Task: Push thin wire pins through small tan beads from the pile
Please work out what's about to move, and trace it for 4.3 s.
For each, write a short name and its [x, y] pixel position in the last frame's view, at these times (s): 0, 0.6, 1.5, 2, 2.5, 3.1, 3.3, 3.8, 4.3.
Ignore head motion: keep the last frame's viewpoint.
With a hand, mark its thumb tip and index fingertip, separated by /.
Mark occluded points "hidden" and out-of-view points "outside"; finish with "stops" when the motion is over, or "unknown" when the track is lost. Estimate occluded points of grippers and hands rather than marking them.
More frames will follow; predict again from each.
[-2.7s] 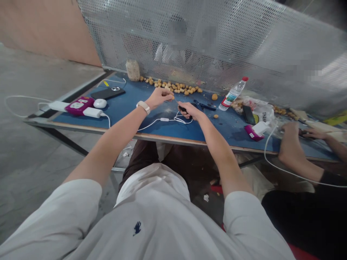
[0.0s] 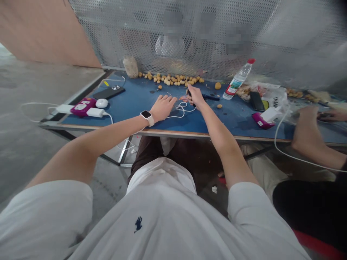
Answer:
black pen-style rotary drill: [190, 94] [190, 93] [193, 93] [193, 93] [196, 96] [199, 100] [202, 103] [200, 108] hidden
small tan bead with a hole: hidden hidden hidden hidden hidden [157, 88] [154, 88] [154, 89] [169, 81]
left hand: [172, 105]/[177, 102] [172, 104]/[174, 99] [168, 105]/[171, 105] [156, 118]/[161, 118] [154, 107]/[159, 107] [159, 91]/[160, 88] [158, 90]/[157, 88] [158, 90]/[155, 88] [172, 84]/[170, 80]
right hand: [183, 76]/[186, 91] [184, 77]/[184, 90] [184, 84]/[187, 94] [181, 85]/[184, 92] unknown

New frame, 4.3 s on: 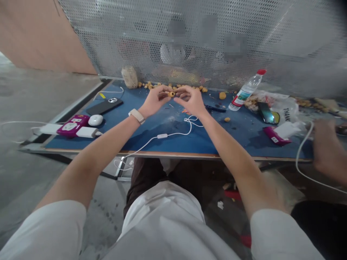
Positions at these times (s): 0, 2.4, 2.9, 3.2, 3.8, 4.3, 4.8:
small tan bead with a hole: [172, 94] [126, 79] [131, 79] [133, 80] [131, 80] [145, 90] hidden
left hand: [175, 98]/[173, 93] [127, 80]/[125, 79] [133, 83]/[132, 79] [136, 83]/[133, 79] [132, 83]/[131, 80] [145, 90]/[147, 90] [144, 92]/[148, 93]
right hand: [168, 98]/[172, 91] [154, 94]/[150, 89] [163, 87]/[164, 89] [158, 85]/[158, 83] [153, 88]/[154, 88] [166, 78]/[168, 79] unknown

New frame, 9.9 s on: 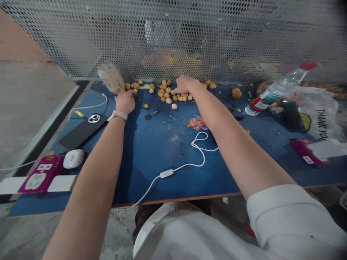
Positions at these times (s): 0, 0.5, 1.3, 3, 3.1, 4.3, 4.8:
small tan bead with a hole: hidden hidden hidden [194, 108] [192, 110] [190, 116] [188, 115]
left hand: [131, 96]/[137, 95] [132, 95]/[137, 96] [131, 96]/[137, 95] [196, 111]/[195, 107] [194, 115]/[192, 110] [186, 120]/[189, 119] [183, 118]/[186, 118]

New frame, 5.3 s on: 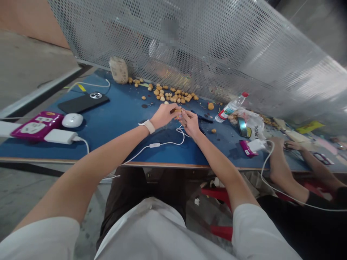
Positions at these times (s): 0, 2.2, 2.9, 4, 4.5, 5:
small tan bead with a hole: [179, 111] [176, 113] hidden hidden [170, 108] [170, 109]
left hand: [177, 112]/[175, 114] [176, 102]/[174, 112] unknown
right hand: [180, 109]/[177, 110] [174, 114]/[173, 115] [169, 117]/[171, 116] [173, 114]/[171, 120] unknown

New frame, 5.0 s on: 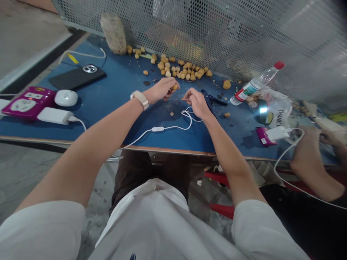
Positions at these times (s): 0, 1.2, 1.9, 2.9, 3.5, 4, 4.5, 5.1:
black pen-style rotary drill: hidden [202, 106] [184, 102] [183, 99] [181, 104] [169, 124] [164, 121] [165, 119]
small tan bead with a hole: [176, 87] [170, 81] [168, 83] [170, 85] [169, 86] [169, 85] [166, 84] [156, 70]
left hand: [177, 80]/[176, 88] [173, 74]/[168, 78] [172, 72]/[163, 79] [176, 75]/[168, 81] [176, 76]/[166, 81] [175, 78]/[166, 82] [172, 70]/[164, 79] [158, 60]/[153, 67]
right hand: [181, 95]/[179, 98] [192, 106]/[200, 105] [174, 95]/[174, 101] [174, 95]/[170, 96] [167, 104]/[171, 105] [154, 129]/[160, 130] [144, 127]/[163, 126] [147, 121]/[164, 122]

